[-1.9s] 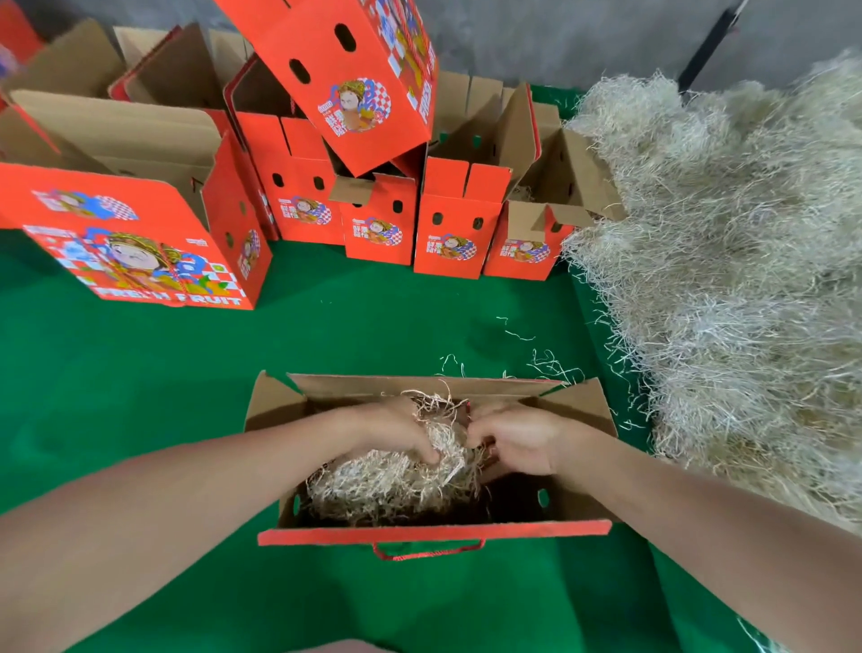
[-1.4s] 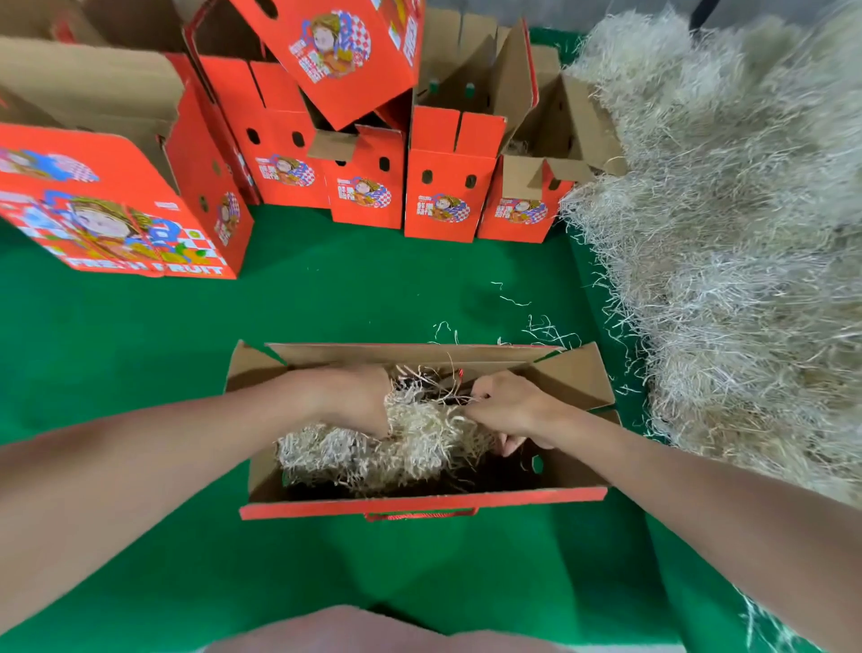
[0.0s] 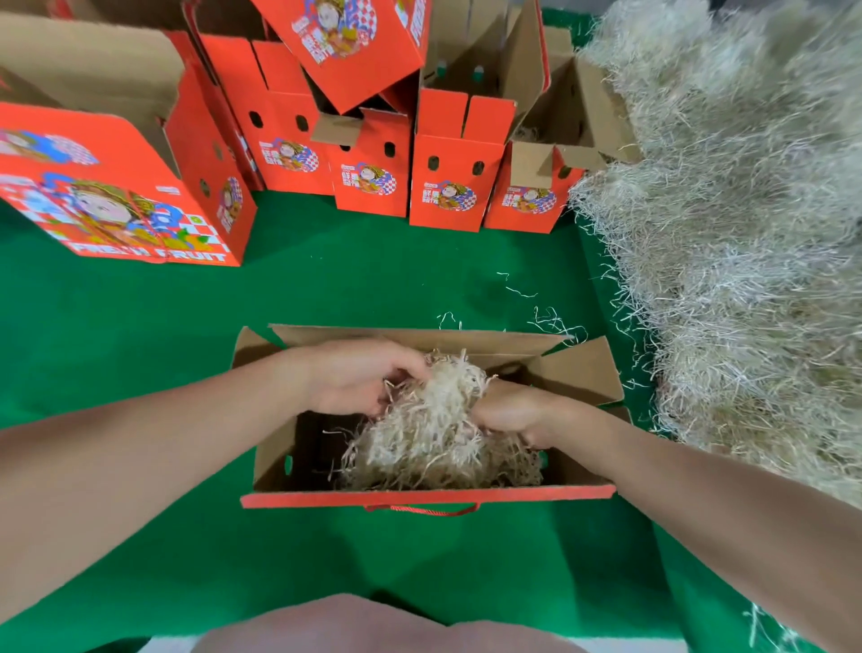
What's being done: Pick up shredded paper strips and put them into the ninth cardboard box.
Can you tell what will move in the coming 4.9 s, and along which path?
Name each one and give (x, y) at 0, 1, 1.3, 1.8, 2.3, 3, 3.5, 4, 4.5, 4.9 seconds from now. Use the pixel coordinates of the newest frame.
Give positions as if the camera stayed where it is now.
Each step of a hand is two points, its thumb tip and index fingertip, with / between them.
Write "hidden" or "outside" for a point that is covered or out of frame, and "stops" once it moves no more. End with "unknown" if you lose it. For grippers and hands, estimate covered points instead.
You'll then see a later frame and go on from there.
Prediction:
bunch of shredded paper strips: (434, 434) (441, 429) (441, 422) (437, 425) (419, 420) (424, 418) (435, 424) (424, 435) (417, 435) (430, 435)
left hand: (434, 389)/(439, 384) (416, 409)/(395, 386) (414, 385)/(358, 369) (455, 395)/(396, 366) (397, 419)/(353, 367) (409, 419)/(370, 364) (463, 427)/(421, 383) (412, 428)/(376, 378) (408, 413)/(389, 377) (451, 412)/(437, 388)
right hand: (469, 430)/(447, 405) (427, 431)/(441, 415) (471, 420)/(468, 422) (447, 436)/(459, 395) (480, 386)/(488, 383) (488, 405)/(477, 391) (464, 441)/(476, 422) (507, 445)/(499, 432) (476, 412)/(480, 414) (467, 420)/(482, 413)

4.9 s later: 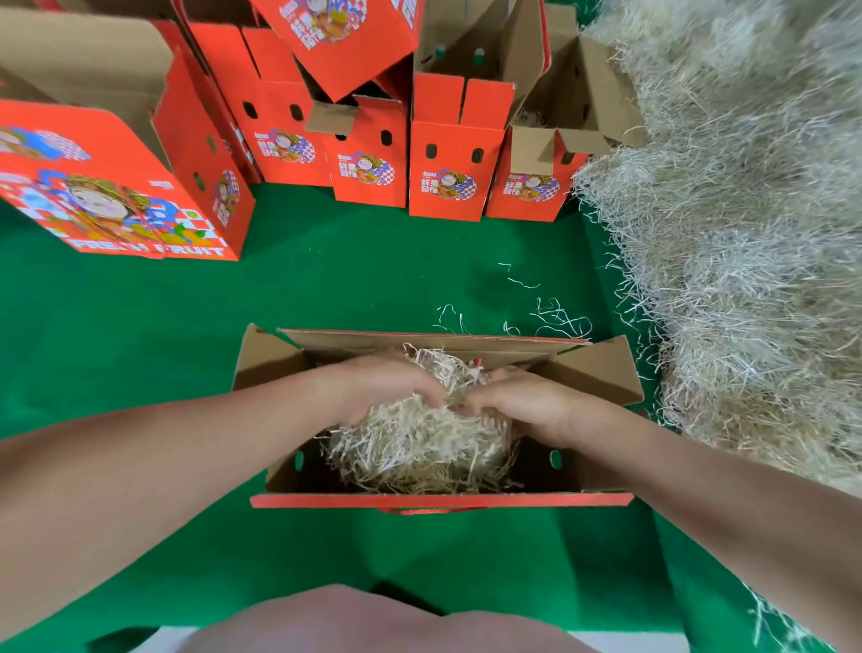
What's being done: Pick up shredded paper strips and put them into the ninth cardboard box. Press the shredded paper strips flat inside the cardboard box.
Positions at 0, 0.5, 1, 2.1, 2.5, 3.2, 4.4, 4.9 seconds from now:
bunch of shredded paper strips: (423, 431) (427, 437) (439, 439) (435, 434) (419, 434) (408, 444) (404, 434) (403, 436)
left hand: (444, 408)/(432, 383) (431, 438)/(414, 389) (375, 402)/(375, 400) (391, 443)/(393, 443) (366, 434)/(372, 425) (346, 409)/(348, 407) (359, 414)/(362, 373) (358, 456)/(359, 444)
right hand: (461, 416)/(476, 409) (459, 429)/(461, 388) (479, 418)/(487, 419) (493, 446)/(485, 437) (454, 453)/(436, 449) (435, 422)/(422, 422) (438, 418)/(411, 409) (444, 425)/(423, 410)

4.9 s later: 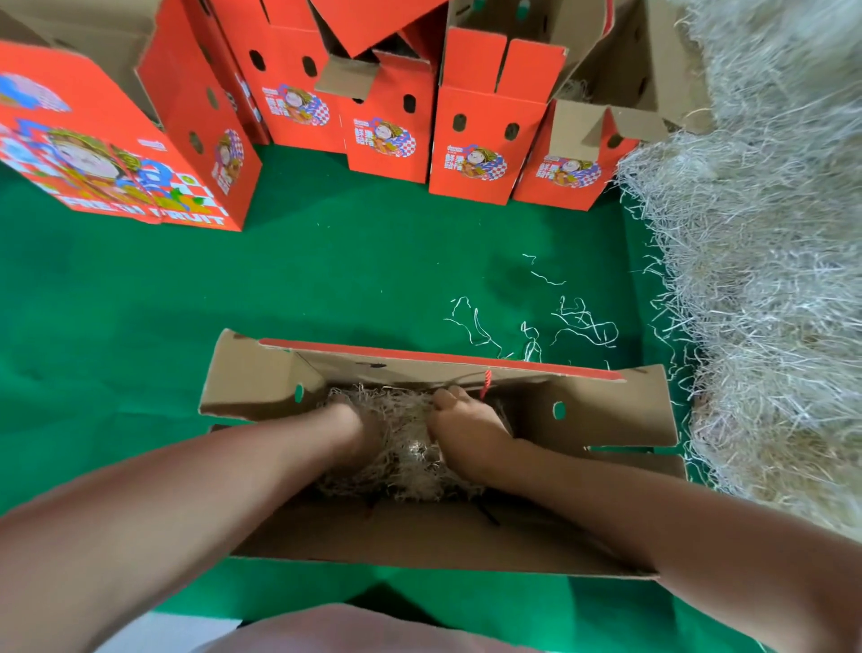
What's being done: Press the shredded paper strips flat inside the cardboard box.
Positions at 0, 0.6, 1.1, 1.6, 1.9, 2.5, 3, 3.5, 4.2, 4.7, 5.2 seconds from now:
bunch of shredded paper strips: (404, 442) (423, 447) (424, 433) (424, 441) (415, 440) (421, 443) (425, 447) (415, 441) (421, 446) (424, 444) (429, 448)
left hand: (354, 459)/(357, 443) (404, 429)/(413, 415) (421, 451)/(424, 447) (391, 440)/(395, 442) (430, 447)/(435, 449) (415, 434)/(415, 445) (405, 455)/(417, 445) (386, 496)/(422, 485) (361, 442)/(359, 438) (386, 477)/(428, 462) (420, 445)/(443, 432)
right hand: (448, 435)/(427, 415) (485, 423)/(465, 409) (455, 452)/(453, 442) (494, 448)/(494, 450) (439, 478)/(434, 450) (473, 445)/(468, 435) (496, 445)/(491, 454) (497, 451)/(493, 442) (501, 461)/(494, 456) (507, 484)/(502, 476) (491, 436)/(475, 422)

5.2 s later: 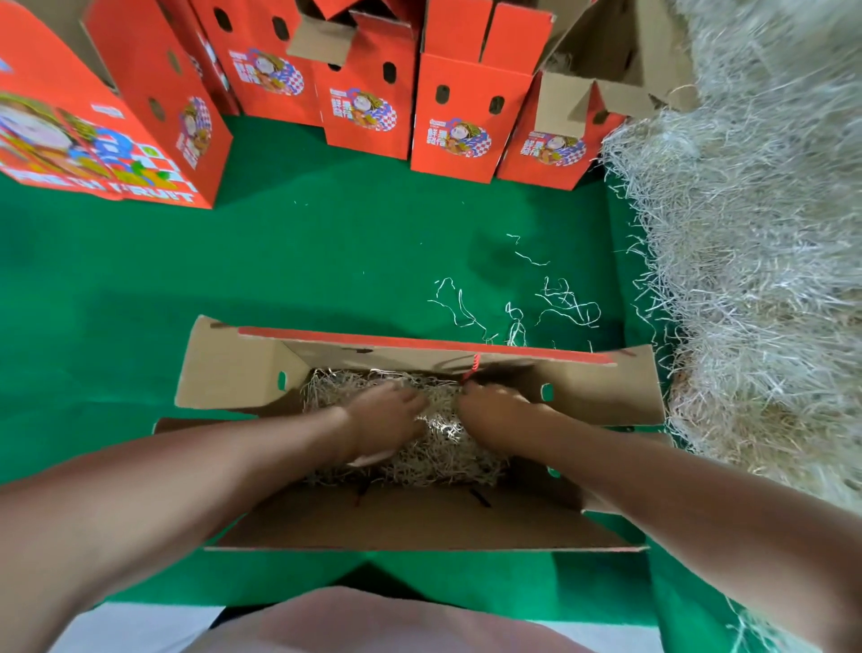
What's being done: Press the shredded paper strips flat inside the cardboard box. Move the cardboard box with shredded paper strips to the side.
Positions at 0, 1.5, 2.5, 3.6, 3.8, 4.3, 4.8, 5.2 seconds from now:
red cardboard fruit box: (418, 439) (418, 439) (438, 414) (362, 262) (332, 188) (348, 173) (291, 130) (279, 117)
bunch of shredded paper strips: (415, 431) (410, 428) (354, 165) (354, 165) (354, 165) (354, 165) (354, 165) hidden
left hand: (405, 427)/(428, 414) (327, 419)/(327, 416) (336, 365)/(347, 310) (317, 301)/(294, 221) (350, 218)/(288, 169) (181, 109)/(196, 96) (104, 77)/(108, 70) (6, 30)/outside
right hand: (476, 417)/(460, 404) (488, 460)/(477, 458) (505, 301)/(524, 324) (461, 233)/(448, 183) (430, 173)/(501, 91) (442, 191)/(447, 155) (366, 137)/(374, 130) (196, 143)/(126, 52)

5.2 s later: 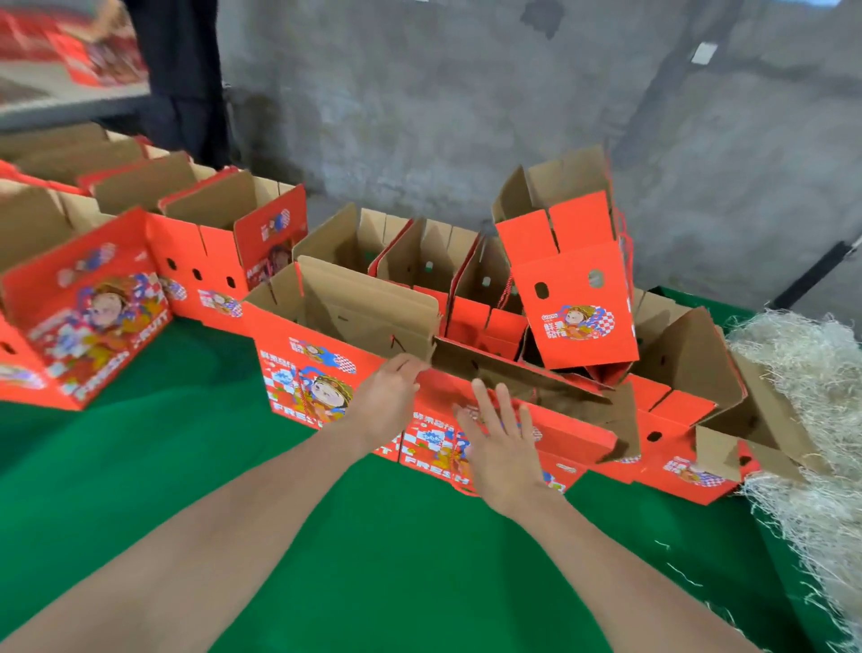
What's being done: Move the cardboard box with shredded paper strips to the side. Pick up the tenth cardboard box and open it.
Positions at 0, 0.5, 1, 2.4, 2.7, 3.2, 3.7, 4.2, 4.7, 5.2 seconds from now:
red cardboard fruit box: (505, 424) (463, 408) stops
red cardboard fruit box: (70, 303) (70, 303) (67, 304) (553, 641) outside outside outside outside outside (475, 618)
left hand: (412, 379)/(426, 359) (113, 320)/(114, 300) (25, 297)/(38, 306) outside/(505, 634) (611, 623)/(635, 564) outside/(566, 549) outside outside outside/(769, 651) outside
right hand: (475, 448)/(459, 393) (359, 392)/(348, 350) (278, 341)/(253, 293) (694, 597)/(675, 589) outside (780, 649)/outside outside (651, 625)/(647, 628) outside outside

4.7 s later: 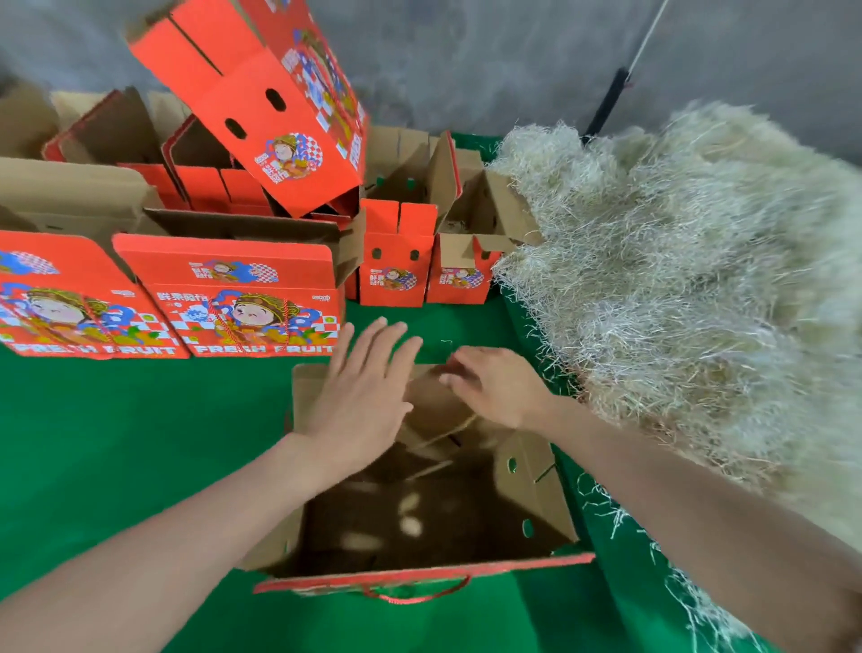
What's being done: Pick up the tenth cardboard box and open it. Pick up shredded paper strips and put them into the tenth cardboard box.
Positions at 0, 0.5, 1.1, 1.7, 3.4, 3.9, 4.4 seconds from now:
red cardboard fruit box: (418, 485) (504, 380) stops
bunch of shredded paper strips: hidden hidden (685, 338) (745, 277) (658, 227) (706, 191) (646, 181)
left hand: (404, 400)/(411, 351) (470, 348)/(465, 342) (663, 340)/(657, 275) (715, 256)/(736, 249) (630, 219)/(649, 232) unknown
right hand: (444, 372)/(454, 366) (598, 320)/(589, 315) (741, 395)/(746, 319) (770, 234)/(789, 202) (694, 290)/(693, 291) (752, 203)/(737, 206) (710, 215)/(704, 171)

